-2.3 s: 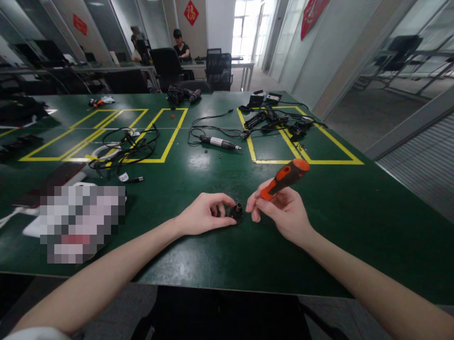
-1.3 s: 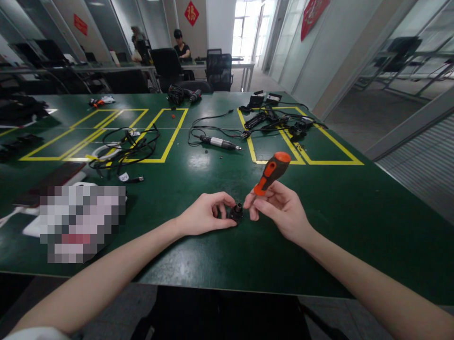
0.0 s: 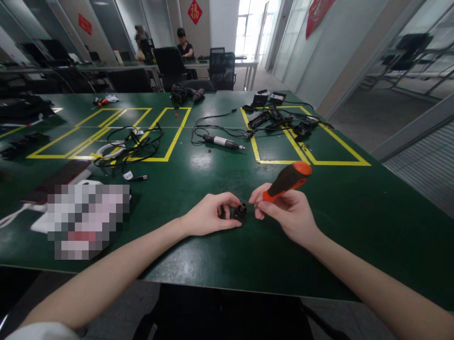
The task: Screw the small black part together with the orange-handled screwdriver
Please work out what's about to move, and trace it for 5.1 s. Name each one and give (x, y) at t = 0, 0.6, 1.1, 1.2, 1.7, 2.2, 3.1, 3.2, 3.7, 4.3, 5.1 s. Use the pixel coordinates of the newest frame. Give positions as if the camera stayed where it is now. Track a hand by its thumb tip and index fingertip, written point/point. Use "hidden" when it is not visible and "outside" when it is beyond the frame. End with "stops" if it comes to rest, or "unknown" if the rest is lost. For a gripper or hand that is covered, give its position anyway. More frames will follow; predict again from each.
orange and black screwdriver: (277, 188) (275, 186) (278, 192) (276, 191) (278, 191) (277, 188) (277, 181) (276, 177) (276, 183) (274, 187) (274, 187)
right hand: (270, 204)/(271, 207) (272, 202)/(269, 206) (270, 205)/(273, 208) (269, 206)/(270, 208) (271, 206)/(270, 208) (272, 206)/(270, 204) (275, 195)/(270, 198) (277, 193)/(268, 196) (273, 201)/(272, 203) (272, 203)/(271, 206) (276, 204)/(269, 203)

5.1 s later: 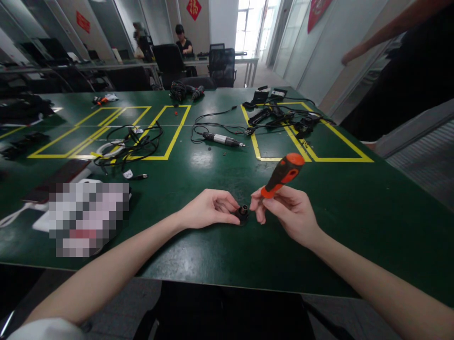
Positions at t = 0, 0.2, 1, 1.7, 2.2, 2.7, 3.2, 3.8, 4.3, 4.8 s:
orange and black screwdriver: (274, 184) (277, 187) (275, 182) (276, 184) (275, 192) (277, 187) (275, 180) (270, 187) (274, 190) (281, 193)
left hand: (257, 227)/(253, 214) (255, 225)/(255, 214) (258, 227)/(256, 214) (256, 225)/(258, 213) (256, 225)/(258, 212) (257, 225)/(258, 212) (255, 226)/(261, 204) (247, 227)/(256, 210) (256, 226)/(257, 212) (257, 230)/(258, 214)
right hand: (276, 201)/(269, 201) (273, 202)/(273, 205) (278, 198)/(270, 200) (275, 202)/(272, 198) (266, 209)/(271, 201) (271, 203)/(273, 206) (274, 200)/(272, 199) (272, 204)/(269, 206) (268, 207)/(273, 211) (269, 209)/(275, 212)

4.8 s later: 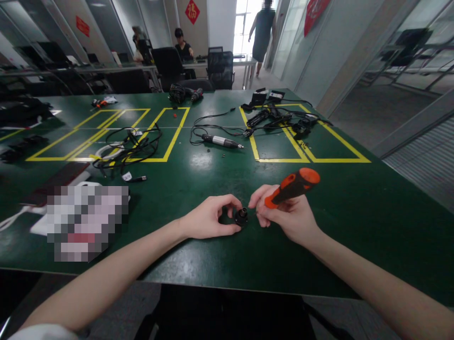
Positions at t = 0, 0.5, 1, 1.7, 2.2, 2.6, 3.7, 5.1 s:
orange and black screwdriver: (279, 195) (270, 191) (275, 198) (271, 183) (271, 187) (272, 193) (268, 186) (273, 194)
right hand: (268, 211)/(275, 214) (272, 209)/(270, 210) (266, 214)/(271, 215) (273, 200)/(264, 205) (275, 201)/(267, 208) (269, 207)/(268, 211) (271, 205)/(263, 211) (269, 208)/(271, 208)

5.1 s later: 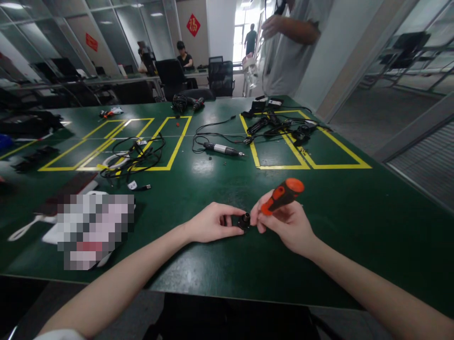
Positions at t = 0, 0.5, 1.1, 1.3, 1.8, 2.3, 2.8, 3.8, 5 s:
orange and black screwdriver: (274, 202) (274, 205) (272, 202) (268, 196) (266, 197) (263, 202) (263, 197) (266, 200) (265, 195)
right hand: (270, 216)/(272, 215) (272, 217)/(271, 216) (270, 215)/(269, 218) (273, 211)/(266, 215) (271, 212)/(267, 219) (270, 213)/(266, 223) (271, 210)/(265, 218) stops

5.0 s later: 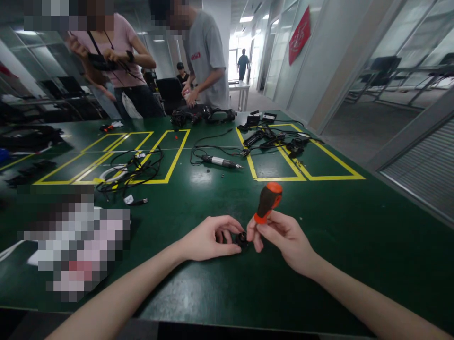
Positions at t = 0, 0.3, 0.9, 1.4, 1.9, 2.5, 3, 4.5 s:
orange and black screwdriver: (264, 210) (271, 216) (267, 213) (267, 211) (265, 207) (265, 213) (264, 216) (269, 212)
left hand: (258, 254)/(259, 238) (256, 254)/(250, 240) (254, 253)/(252, 239) (256, 259)/(262, 234) (255, 255)/(256, 237) (256, 252)/(253, 237) (262, 258)/(259, 242) (258, 253)/(259, 235)

